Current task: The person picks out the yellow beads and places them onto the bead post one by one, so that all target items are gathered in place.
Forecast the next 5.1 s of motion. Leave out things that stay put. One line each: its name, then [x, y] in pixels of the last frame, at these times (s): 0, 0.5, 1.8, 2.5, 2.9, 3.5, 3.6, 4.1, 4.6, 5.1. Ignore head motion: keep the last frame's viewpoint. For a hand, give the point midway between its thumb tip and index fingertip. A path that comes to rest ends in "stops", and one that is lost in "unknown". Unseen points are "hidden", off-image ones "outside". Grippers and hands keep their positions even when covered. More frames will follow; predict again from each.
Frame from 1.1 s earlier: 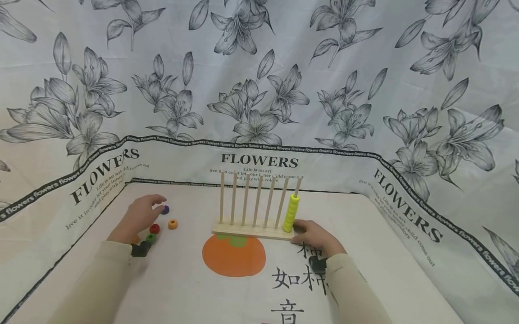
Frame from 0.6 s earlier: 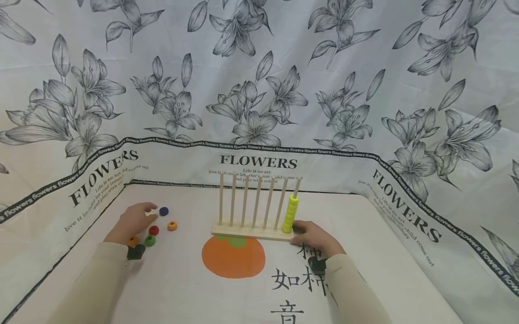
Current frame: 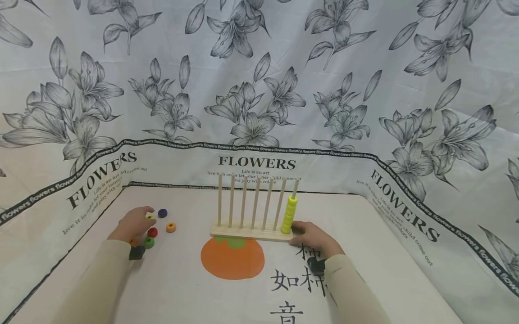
yellow bead: [148, 216] [151, 218] [148, 218] [154, 213] [161, 208] [172, 201] [175, 200] [185, 194] [197, 190] [214, 187]
left hand: [164, 217] [162, 221] [158, 220] [165, 215] [173, 211] [184, 202] [186, 201] [196, 196] [208, 192] [225, 188]

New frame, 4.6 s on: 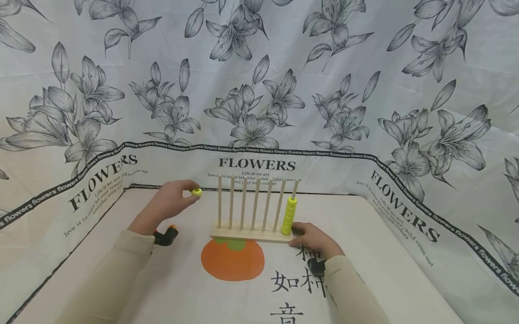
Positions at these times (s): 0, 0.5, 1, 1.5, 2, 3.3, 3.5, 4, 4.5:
yellow bead: [197, 192] [214, 188] [229, 185] [245, 182] [260, 181] [294, 179] stops
left hand: [208, 193] [225, 189] [239, 186] [255, 184] [270, 183] [304, 180] [307, 180] stops

